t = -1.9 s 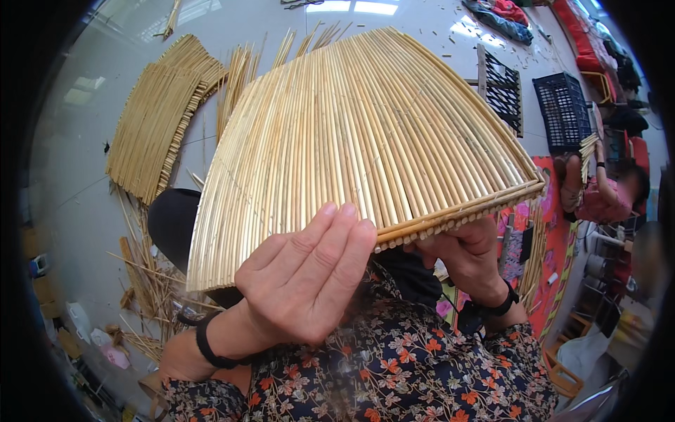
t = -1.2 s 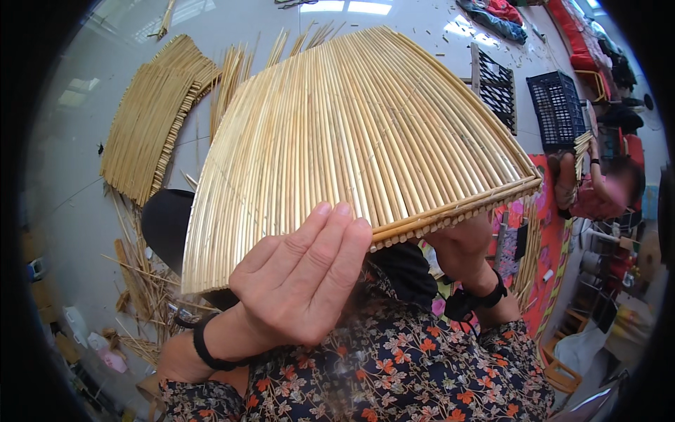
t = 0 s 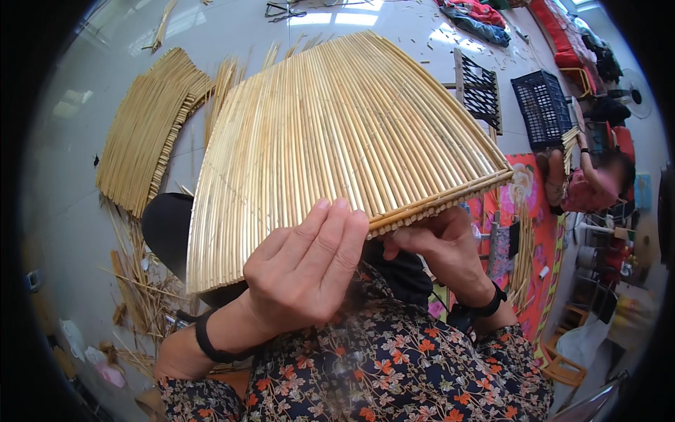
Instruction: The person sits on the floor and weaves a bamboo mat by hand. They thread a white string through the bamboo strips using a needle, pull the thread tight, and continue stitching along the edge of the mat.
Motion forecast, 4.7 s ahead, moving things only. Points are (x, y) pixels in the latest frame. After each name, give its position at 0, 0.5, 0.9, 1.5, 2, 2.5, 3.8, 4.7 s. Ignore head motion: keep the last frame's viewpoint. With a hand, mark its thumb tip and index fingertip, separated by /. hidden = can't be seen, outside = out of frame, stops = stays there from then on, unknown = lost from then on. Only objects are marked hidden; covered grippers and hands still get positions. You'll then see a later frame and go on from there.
bamboo mat with edge trim: (327, 148) (322, 151) (320, 154) (318, 158) (293, 172) (290, 173) (291, 176) (299, 170)
white string: hidden (400, 240) (401, 239) (404, 242) (386, 268) hidden hidden hidden
left hand: (341, 242)/(354, 211) (350, 243)/(362, 219) (350, 244)/(360, 217) (344, 246)/(359, 223) (332, 265)/(341, 247) (332, 268)/(343, 250) (329, 274)/(336, 253) (328, 266)/(337, 255)
right hand: (400, 225)/(388, 219) (410, 212)/(401, 218) (412, 203)/(404, 216) (447, 258)/(454, 235) (363, 264)/(379, 243) (341, 213)/(357, 229) (402, 260)/(394, 245) (405, 233)/(398, 225)

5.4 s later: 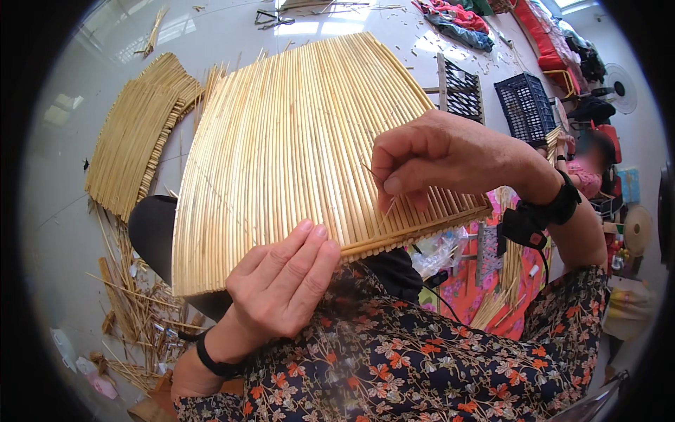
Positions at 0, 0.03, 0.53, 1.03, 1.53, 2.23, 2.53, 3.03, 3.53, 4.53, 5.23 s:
bamboo mat with edge trim: (301, 153) (300, 154) (299, 158) (300, 157) (298, 158) (246, 149) (229, 122) (241, 103) (244, 121) (259, 122) (264, 113)
white string: (390, 208) (390, 209) hidden hidden hidden hidden (352, 139) hidden hidden hidden hidden
left hand: (321, 260)/(330, 241) (321, 260)/(330, 241) (326, 257)/(330, 238) (323, 258)/(331, 239) (322, 259)/(331, 239) (289, 232)/(294, 218) (252, 153)/(251, 135) (243, 117)/(246, 88) (251, 127)/(253, 105) (270, 126)/(269, 109) (269, 122)/(269, 102)
right hand: (390, 191)/(390, 194) (390, 190)/(390, 193) (405, 232)/(400, 225) (402, 226)/(387, 226) (404, 226)/(394, 227) (380, 212)/(387, 203) (343, 114)/(331, 129) (292, 68)/(295, 74) (304, 102)/(298, 98) (325, 116)/(320, 107) (314, 92)/(315, 84)

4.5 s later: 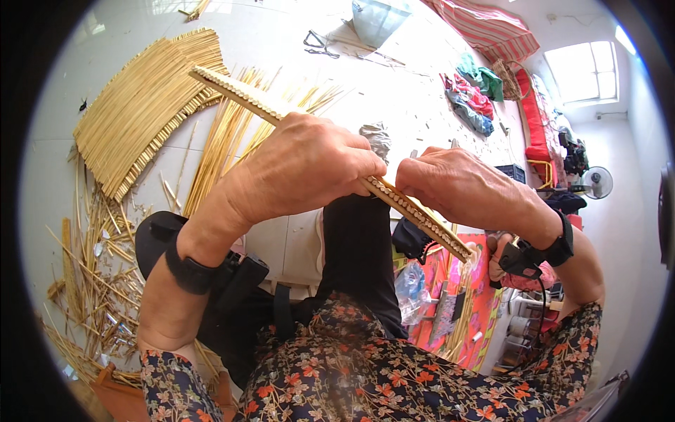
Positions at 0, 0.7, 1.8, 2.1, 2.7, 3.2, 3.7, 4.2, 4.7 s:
bamboo mat with edge trim: (359, 177) (367, 171) (368, 163) (364, 160) (371, 149) (364, 129) (389, 105) (384, 102) (429, 125)
dark metal pliers: hidden hidden hidden hidden hidden (369, 295) (397, 283) (467, 247) (352, 240)
left hand: (368, 186)/(375, 171) (368, 182)/(376, 165) (369, 172)/(376, 154) (367, 172)/(374, 152) (329, 143)/(343, 123) (319, 113)/(311, 87) (352, 90)/(345, 71) (321, 89)/(298, 72) (331, 229)/(294, 168)
right hand: (411, 195)/(412, 187) (418, 175)/(421, 169) (404, 195)/(385, 122) (404, 197)/(384, 120) (452, 210)/(470, 191) (378, 283)/(378, 282) (346, 287)/(348, 282) (475, 227)/(458, 245) (355, 261)/(362, 245)

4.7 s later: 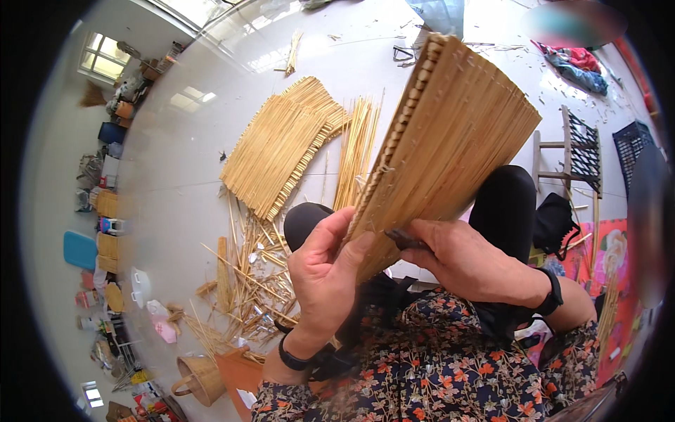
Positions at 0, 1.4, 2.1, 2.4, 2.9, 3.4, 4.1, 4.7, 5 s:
bamboo mat with edge trim: (438, 153) (450, 184) (446, 192) (443, 193) (440, 197) (440, 192) (427, 174) (413, 181) (388, 170)
dark metal pliers: (406, 241) (418, 259) (428, 262) (428, 260) (430, 260) (430, 252) (413, 293) (492, 263) (514, 260)
left hand: (367, 236)/(355, 207) (394, 246)/(382, 220) (404, 245)/(396, 220) (402, 245)/(395, 218) (404, 245)/(397, 220) (412, 236)/(401, 211) (385, 199)/(371, 180) (359, 170)/(351, 158) (324, 134)/(317, 122)
right hand: (405, 254)/(417, 244) (406, 273)/(406, 263) (411, 277)/(407, 259) (410, 275)/(405, 249) (412, 271)/(406, 261) (413, 257)/(408, 261) (398, 296)/(393, 300) (478, 267)/(470, 266) (504, 258)/(494, 259)

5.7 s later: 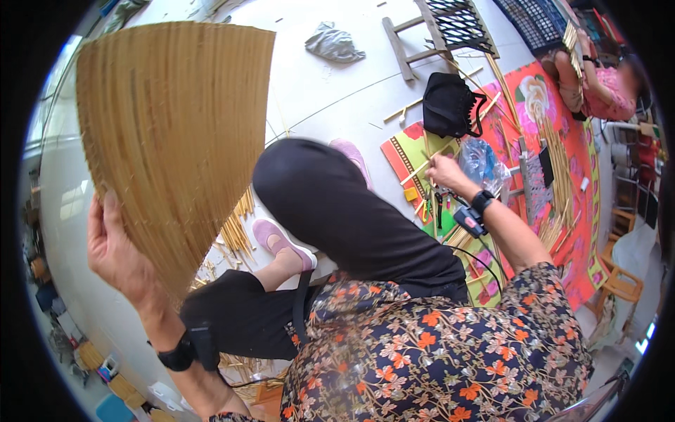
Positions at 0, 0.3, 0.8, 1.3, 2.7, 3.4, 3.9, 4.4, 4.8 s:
bamboo mat with edge trim: (174, 142) (171, 122) (169, 113) (164, 98) (209, 182) (213, 212) (209, 200) (216, 195) (227, 275)
dark metal pliers: (432, 167) (422, 196) hidden hidden hidden hidden hidden hidden hidden
thin metal needle: hidden hidden (379, 134) hidden (264, 229) (317, 248) hidden hidden hidden
left hand: (108, 197)/(106, 184) (89, 185)/(92, 172) (79, 183)/(83, 172) (93, 190)/(83, 180) (247, 265)/(215, 243) (285, 271)/(248, 249) (284, 266)/(254, 232) (297, 273)/(285, 243) (320, 368)/(340, 358)
right hand: (425, 171)/(432, 165) (416, 201)/(423, 192) (383, 139)/(385, 133) (387, 142)/(388, 141) (273, 241)/(273, 245) (335, 258)/(338, 257) (319, 258)/(321, 254) (491, 72)/(487, 79) (381, 254)/(378, 243)

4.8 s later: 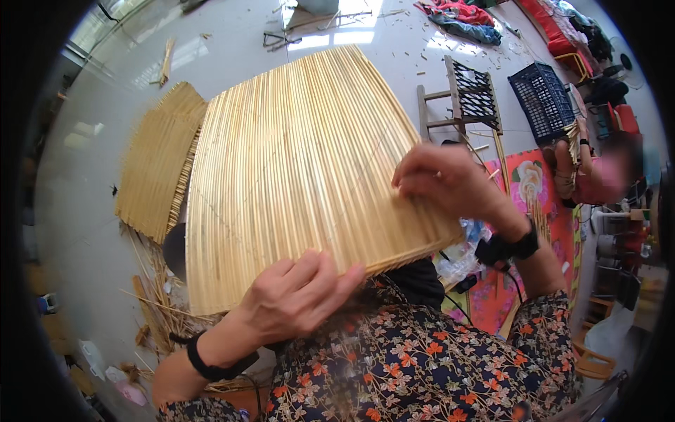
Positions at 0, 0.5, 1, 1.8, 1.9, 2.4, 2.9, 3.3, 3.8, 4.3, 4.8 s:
bamboo mat with edge trim: (301, 174) (249, 160) (248, 175) (253, 199) (250, 207) (250, 199) (257, 179) (261, 178) (266, 166) (285, 155) (290, 162)
left hand: (328, 285)/(355, 264) (295, 291)/(314, 276) (303, 293)/(296, 270) (292, 294)/(282, 273) (276, 302)/(260, 283) (258, 318)/(242, 314) (279, 334)/(279, 334) (280, 325)/(280, 324) (276, 320)/(277, 318) (232, 280)/(230, 278) (235, 275)/(231, 274)
right hand: (404, 184)/(404, 178) (347, 215)/(352, 210) (413, 138)/(407, 140) (334, 222)/(335, 220) (332, 222)/(332, 219) (342, 213)/(343, 215) (359, 199)/(359, 199) (360, 195)/(359, 194) (369, 192)/(369, 192) (389, 198)/(388, 196) (384, 202)/(386, 204)

